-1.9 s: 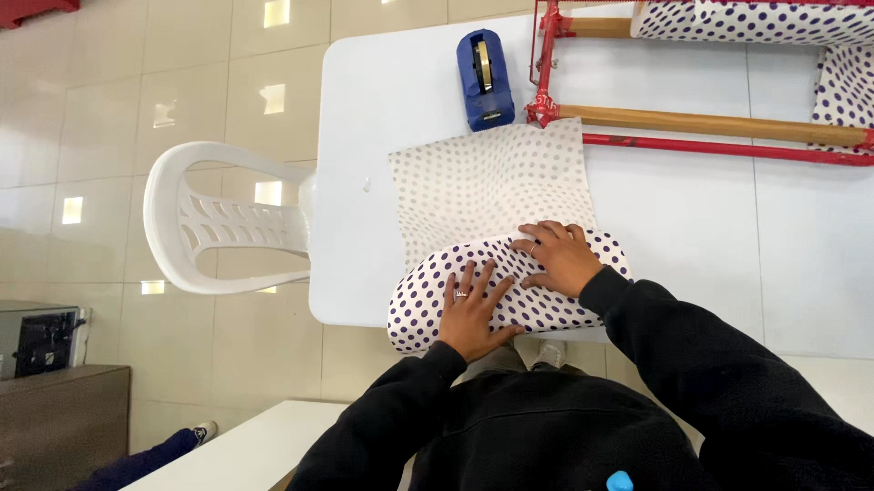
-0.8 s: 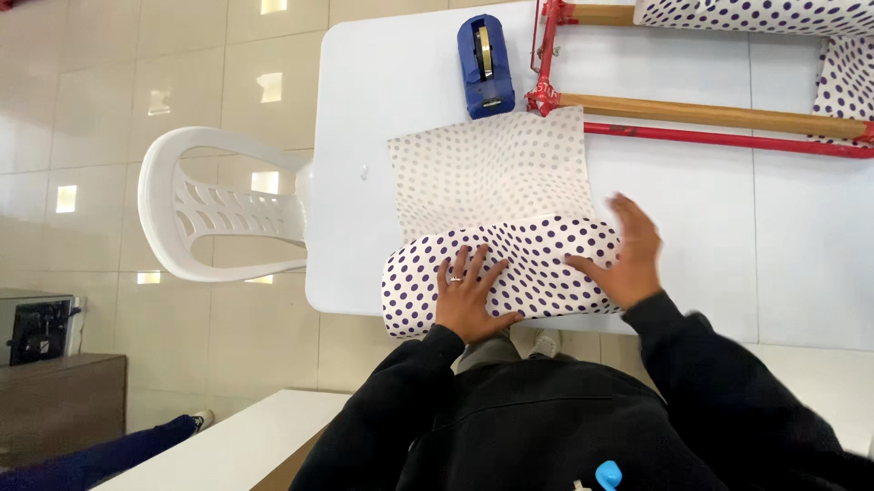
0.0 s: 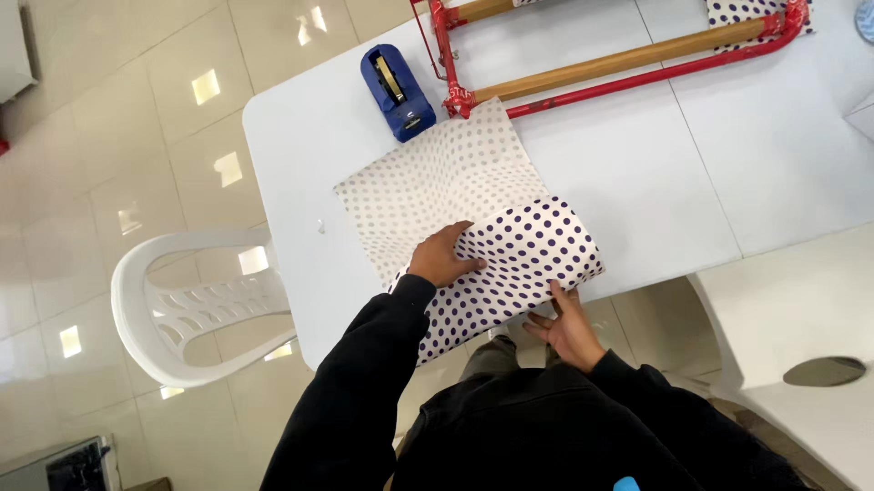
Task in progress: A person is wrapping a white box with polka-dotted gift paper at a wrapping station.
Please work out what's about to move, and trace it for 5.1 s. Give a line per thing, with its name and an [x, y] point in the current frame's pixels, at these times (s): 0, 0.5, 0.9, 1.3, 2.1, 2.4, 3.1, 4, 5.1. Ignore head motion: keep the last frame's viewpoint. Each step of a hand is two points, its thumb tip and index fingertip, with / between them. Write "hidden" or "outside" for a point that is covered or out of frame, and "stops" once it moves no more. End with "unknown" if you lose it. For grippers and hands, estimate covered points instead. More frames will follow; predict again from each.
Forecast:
left hand: [483, 263]/[470, 225] [483, 255]/[469, 219] [484, 270]/[468, 220] [391, 311]/[349, 287] [491, 332]/[479, 245] [484, 339]/[469, 259] [501, 311]/[462, 255] [519, 289]/[501, 251] [496, 274]/[490, 245]
right hand: [550, 277]/[559, 283] [586, 259]/[582, 264] [586, 256]/[585, 265] [571, 241]/[570, 242] [575, 238]/[578, 241] [527, 211]/[533, 172] [477, 249]/[467, 222] [476, 248]/[470, 224] [435, 4]/outside

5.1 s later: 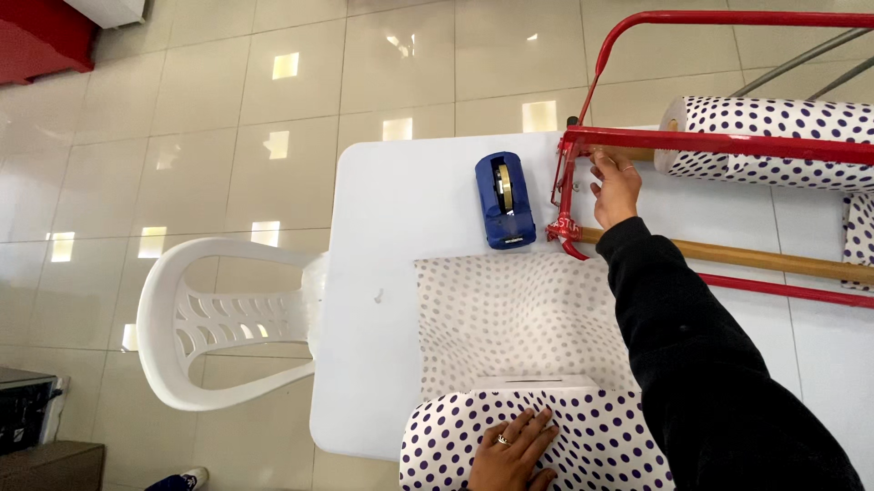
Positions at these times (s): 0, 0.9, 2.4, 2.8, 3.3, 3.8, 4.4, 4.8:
polka-dotted wrapping paper sheet: [526, 389] [525, 389] [519, 391] [519, 390] [524, 385] [525, 401] [538, 437] [535, 446]
piece of clear tape: hidden [533, 252] [528, 393] [532, 393] hidden hidden hidden hidden
left hand: [554, 467]/[557, 426] [528, 462]/[542, 426] [529, 463]/[531, 424] [531, 466]/[530, 407] [529, 467]/[528, 404] [530, 463]/[527, 405] [522, 468]/[515, 449] [495, 471]/[481, 482]
right hand: [597, 153]/[605, 150] [545, 251]/[543, 257] [530, 395]/[539, 397] [541, 386]/[558, 394] [555, 313]/[563, 285] [547, 308]/[550, 307] [571, 457]/[564, 441] [572, 468]/[566, 459]

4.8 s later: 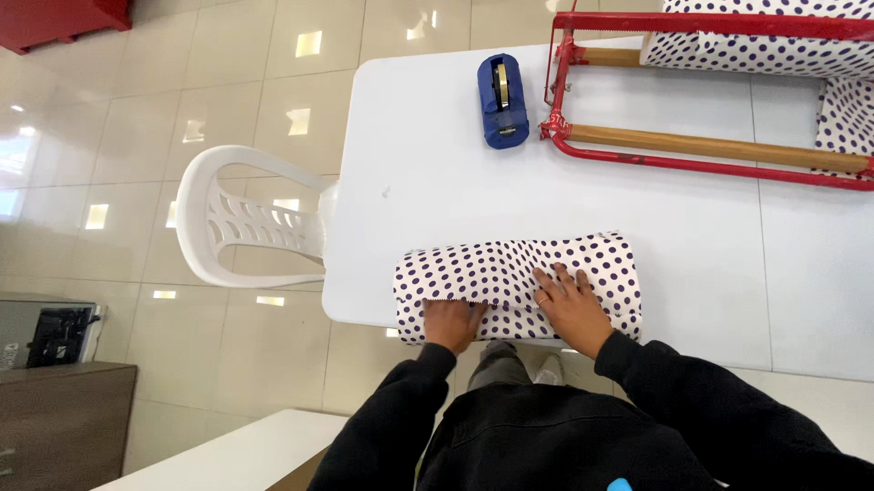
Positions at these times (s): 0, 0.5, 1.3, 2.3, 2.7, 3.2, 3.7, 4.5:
left hand: [481, 307]/[468, 320] [497, 327]/[498, 282] [518, 333]/[514, 292] [515, 327]/[512, 288] [432, 300]/[407, 290] [458, 307]/[447, 284] [512, 334]/[504, 302] [498, 321]/[507, 310]
right hand: [546, 303]/[542, 295] [542, 306]/[524, 285] [607, 226]/[619, 224] [504, 358]/[508, 288] [503, 347]/[498, 291] [504, 345]/[496, 290] [506, 327]/[507, 279] [564, 53]/[567, 50]

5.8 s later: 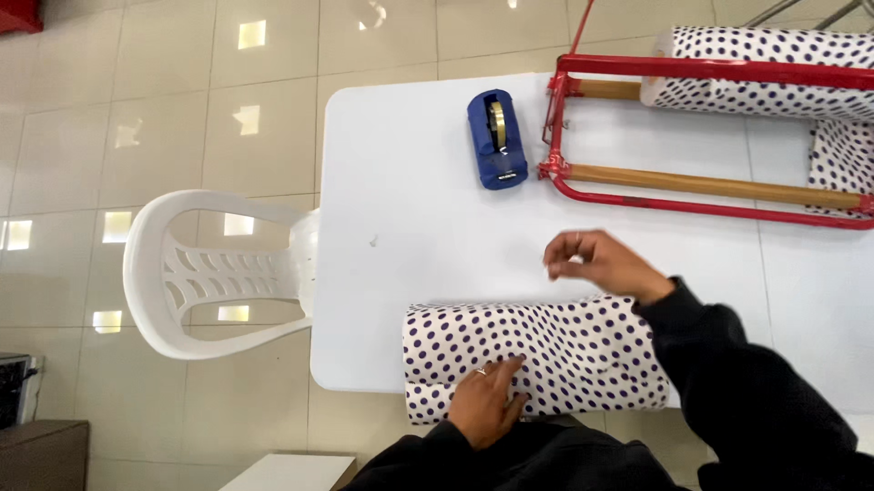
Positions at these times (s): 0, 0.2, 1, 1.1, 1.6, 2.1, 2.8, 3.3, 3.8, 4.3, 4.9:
polka-dotted wrapping paper sheet: [534, 359] [532, 368] [543, 375] [543, 375] [540, 365] [538, 359] [538, 357] [541, 360] [541, 363] [545, 363] [585, 373]
piece of clear tape: [548, 270] [551, 367] [533, 384] [533, 384] [538, 383] [540, 375] [541, 375] [543, 378] [542, 377] hidden hidden
left hand: [527, 393]/[526, 362] [528, 394]/[516, 349] [524, 382]/[519, 389] [523, 384]/[515, 393] [526, 390]/[521, 391] [528, 375]/[516, 380] [523, 376]/[517, 375] [518, 374]/[516, 371] [515, 376]/[518, 365] [507, 383]/[516, 370] [628, 371]/[630, 353]
right hand: [553, 262]/[548, 258] [556, 365]/[554, 367] [548, 393]/[545, 391] [550, 398]/[546, 388] [558, 381]/[566, 388] [554, 370]/[567, 379] [554, 366]/[566, 380] [561, 376]/[574, 380] [562, 373]/[582, 385] [612, 405]/[615, 396] [643, 440]/[648, 407]

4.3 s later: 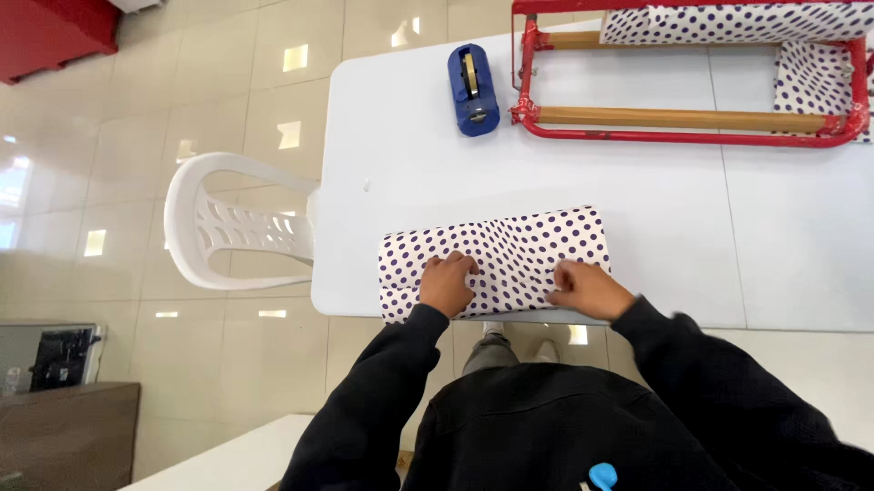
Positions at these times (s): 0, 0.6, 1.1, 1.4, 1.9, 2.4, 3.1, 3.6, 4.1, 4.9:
polka-dotted wrapping paper sheet: [494, 263] [523, 263] [521, 254] [528, 255] [546, 255] [545, 258] [547, 259] [522, 260] [519, 260] [527, 256]
left hand: [463, 285]/[471, 273] [568, 268]/[574, 256] [550, 222]/[564, 220] [553, 226]/[567, 230] [573, 235]/[551, 233] [587, 247]/[596, 247] [571, 289]/[578, 275] [565, 287]/[568, 274] stops
right hand: [553, 299]/[559, 293] [570, 315]/[586, 300] [548, 301]/[576, 302] [543, 299]/[570, 296] [574, 293]/[561, 281] [574, 298]/[586, 289] [570, 294]/[567, 282] [574, 300]/[567, 308] [572, 292]/[570, 297] [566, 287]/[571, 269]

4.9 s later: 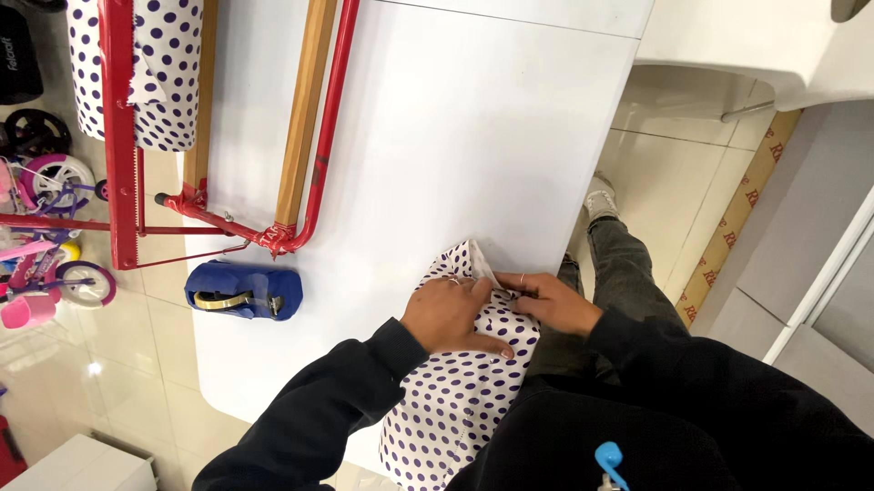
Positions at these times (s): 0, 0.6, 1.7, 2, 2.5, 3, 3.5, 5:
polka-dotted wrapping paper sheet: [457, 371] [458, 376] [458, 377] [457, 379] [435, 402] [421, 392] [400, 384] [390, 386]
left hand: [512, 355]/[489, 302] [486, 307]/[486, 265] [481, 360]/[468, 288] [486, 365]/[473, 295] [453, 351]/[439, 300] [349, 360]/[339, 344] [344, 359]/[338, 343] [342, 364]/[335, 345]
right hand: [512, 303]/[489, 273] [500, 331]/[497, 295] [500, 329]/[493, 303] [497, 330]/[493, 303] [454, 326]/[451, 306] [321, 350]/[321, 325] [258, 288]/[273, 280] [310, 277]/[322, 266]

